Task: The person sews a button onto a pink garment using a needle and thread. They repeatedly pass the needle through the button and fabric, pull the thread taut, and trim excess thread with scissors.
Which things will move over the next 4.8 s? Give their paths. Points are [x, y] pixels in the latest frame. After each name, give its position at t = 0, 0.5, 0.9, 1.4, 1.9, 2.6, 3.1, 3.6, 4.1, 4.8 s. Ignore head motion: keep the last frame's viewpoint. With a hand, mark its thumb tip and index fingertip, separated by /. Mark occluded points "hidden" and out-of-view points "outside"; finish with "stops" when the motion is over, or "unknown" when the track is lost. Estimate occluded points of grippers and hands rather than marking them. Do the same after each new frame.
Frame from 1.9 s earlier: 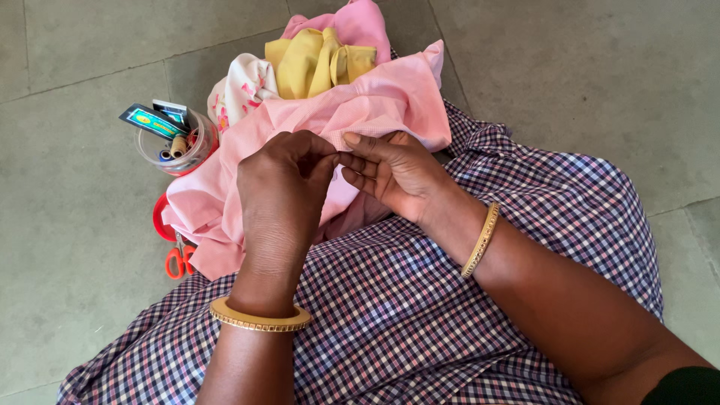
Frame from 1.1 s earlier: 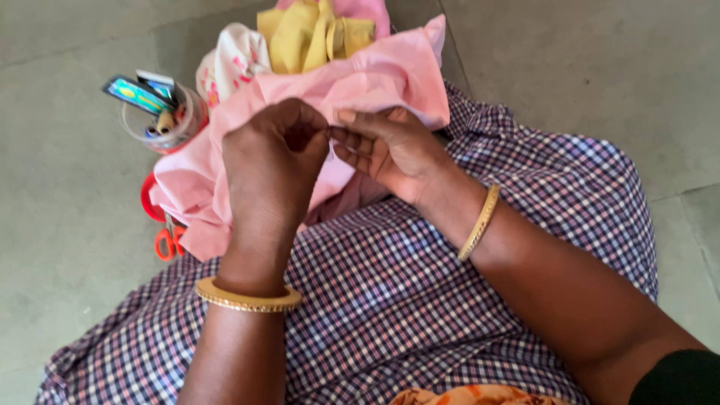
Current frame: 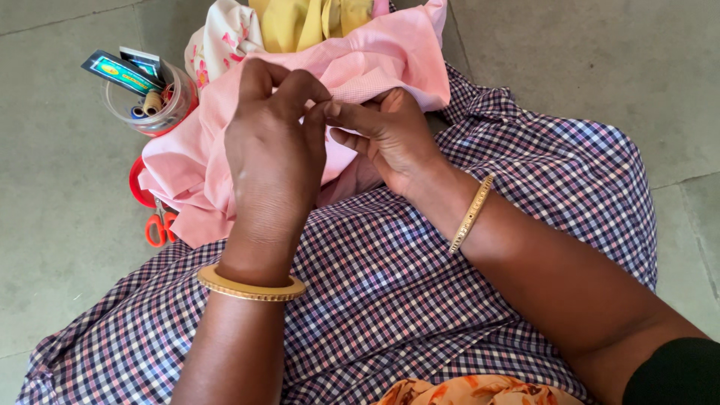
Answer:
light pink garment: [332, 81] [318, 134] [308, 123] [305, 125] [304, 124] [320, 96] [319, 98] [322, 99] [327, 89] [302, 131]
sewing needle with thread: [327, 104] [270, 64] [167, 39] hidden hidden [321, 121] [323, 121] [326, 122] [352, 154] [383, 192]
left hand: [324, 103]/[318, 100] [262, 55]/[263, 67] [175, 64]/[174, 63] [121, 90]/[122, 90] [214, 80]/[219, 79] [318, 125]/[311, 117] [317, 126]/[308, 117] [320, 124]/[307, 121] [334, 113]/[316, 117] [376, 204]/[369, 208]
right hand: [337, 108]/[331, 99] [336, 106]/[336, 89] [338, 111]/[338, 99] [340, 111]/[341, 100] [343, 112]/[340, 103] [341, 116]/[334, 113] [340, 118]/[332, 117] [338, 118]/[338, 126] [353, 104]/[339, 109] [358, 90]/[354, 92]

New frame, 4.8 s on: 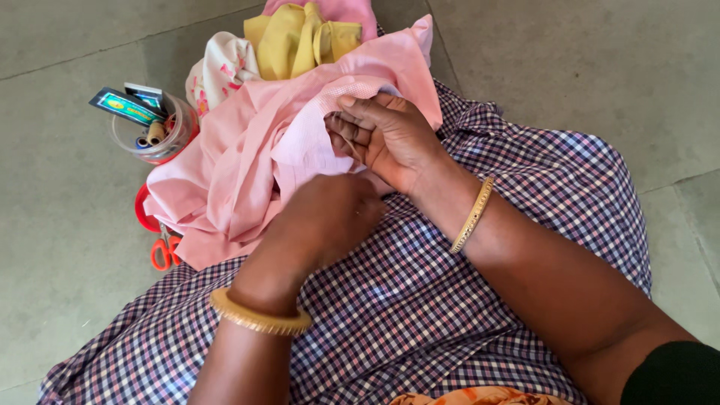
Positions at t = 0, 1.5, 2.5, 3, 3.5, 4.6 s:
light pink garment: [295, 141] [279, 120] [287, 148] [288, 148] [289, 140] [301, 126]
sewing needle with thread: [377, 198] hidden [311, 216] [418, 302] [328, 187] [345, 153]
small pale button: hidden hidden [326, 132] [338, 137] [336, 140] [342, 139]
left hand: [370, 210]/[363, 214] [250, 132]/[268, 111] [332, 223]/[339, 224] [413, 311]/[413, 319] [330, 191]/[326, 190] [341, 159]/[333, 155]
right hand: [349, 100]/[345, 101] [301, 128]/[280, 114] [349, 132]/[327, 125] [358, 138]/[346, 131] [357, 137]/[349, 137] [358, 131]/[361, 136]

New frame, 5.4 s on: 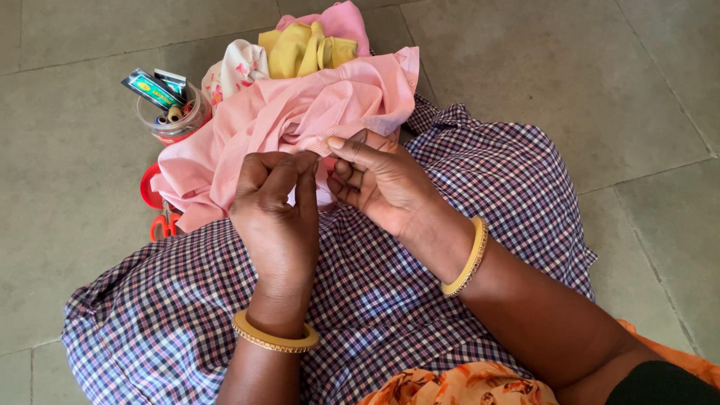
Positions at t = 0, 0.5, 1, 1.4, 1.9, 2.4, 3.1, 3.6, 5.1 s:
light pink garment: [287, 130] [288, 129] [288, 130] [287, 125] [284, 123] [311, 121] [286, 141] [284, 142] [291, 128]
sewing needle with thread: [321, 159] [320, 160] [318, 160] [307, 155] [302, 149] [309, 140] hidden hidden [319, 155]
left hand: [311, 166]/[308, 154] [311, 167]/[307, 159] [312, 164]/[305, 162] [304, 163]/[295, 152] [296, 161]/[290, 146] [298, 140]/[292, 140] [145, 168]/[173, 167] [124, 157]/[161, 155] [314, 160]/[310, 152]
right hand: [340, 141]/[340, 144] [337, 141]/[342, 148] [338, 146]/[345, 154] [334, 145]/[336, 142] [307, 150]/[310, 157] [295, 157]/[295, 150] [322, 154]/[320, 148] [327, 149]/[327, 147] [328, 144]/[329, 151]

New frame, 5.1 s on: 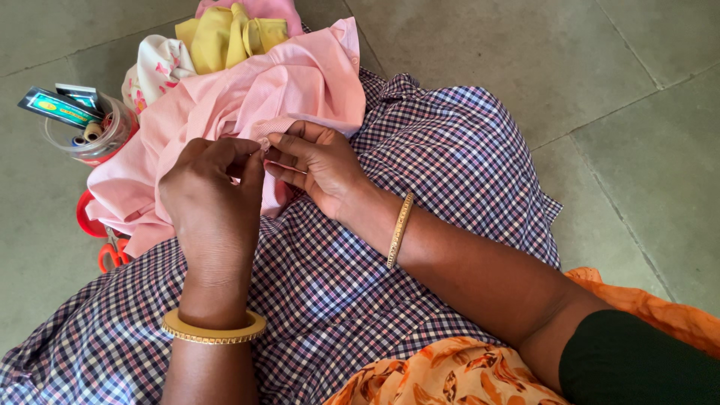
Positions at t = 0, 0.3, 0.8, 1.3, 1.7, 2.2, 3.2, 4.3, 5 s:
light pink garment: [234, 121] [234, 121] [232, 119] [206, 136] [194, 129] [195, 129] [209, 127] [217, 124] [218, 120]
left hand: [258, 154]/[252, 147] [257, 154]/[250, 147] [257, 142]/[239, 141] [286, 195]/[280, 191] [214, 149]/[232, 125] [210, 150]/[207, 123] [206, 146]/[199, 126] [243, 149]/[231, 129] [229, 141]/[229, 127]
right hand: [278, 135]/[280, 143] [278, 138]/[276, 142] [274, 143]/[261, 149] [249, 107]/[237, 105] [241, 121]/[223, 118] [241, 128]/[226, 125] [260, 119]/[242, 117] [269, 127]/[256, 125] [264, 127]/[253, 131]

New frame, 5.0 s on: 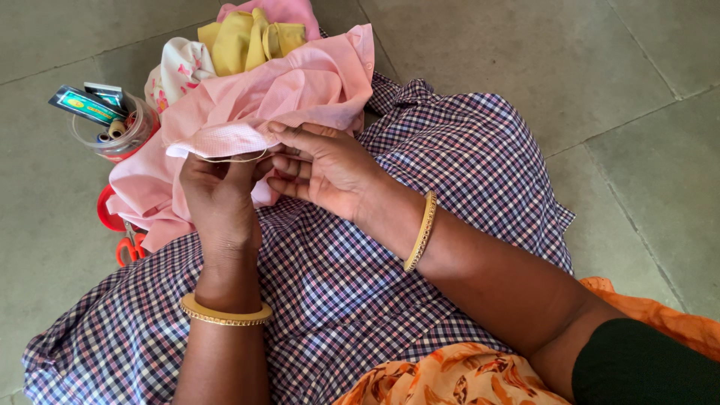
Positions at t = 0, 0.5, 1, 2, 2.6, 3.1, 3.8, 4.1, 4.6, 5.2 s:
light pink garment: [238, 121] [240, 121] [241, 119] [245, 124] [248, 130] [249, 130] [249, 118] [254, 116] [242, 94] [265, 117]
sewing needle with thread: [268, 153] [269, 145] hidden hidden [66, 188] [38, 188] hidden hidden hidden hidden
small pale button: hidden hidden hidden [280, 123] [294, 111] [298, 110] [251, 148] hidden hidden hidden
left hand: [249, 141]/[249, 128] [267, 146]/[263, 131] [238, 146]/[247, 129] [173, 165]/[177, 157] [72, 181]/[67, 186] [52, 185]/[52, 187] [257, 154]/[243, 137] [211, 147]/[208, 138] [74, 77]/[82, 73] [236, 132]/[234, 123]
right hand: [282, 129]/[271, 132] [287, 125]/[277, 126] [288, 125]/[277, 128] [300, 122]/[287, 118] [311, 114]/[303, 112] [314, 112]/[308, 109] [271, 136]/[260, 138] [293, 96]/[282, 102] unknown

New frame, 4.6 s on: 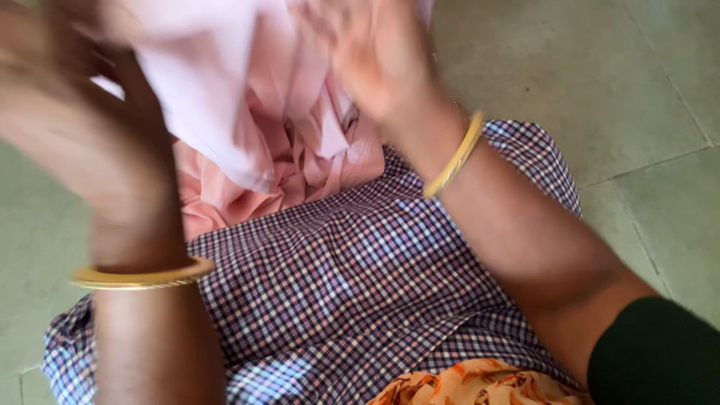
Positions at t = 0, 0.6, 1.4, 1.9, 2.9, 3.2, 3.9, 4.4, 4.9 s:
light pink garment: [259, 96] [281, 118] [273, 115] [273, 118] [274, 127] [273, 131] [273, 129] [276, 116] [276, 117]
sewing needle with thread: hidden hidden [263, 146] [252, 147] hidden hidden hidden [286, 138] [286, 137]
left hand: [97, 78]/[105, 75] [252, 133]/[251, 124] [259, 145]/[259, 140] [247, 150]/[241, 141] [142, 102]/[147, 65] [7, 120]/[17, 97] [199, 111]/[204, 110] [275, 140]/[275, 137] [275, 140]/[274, 138]

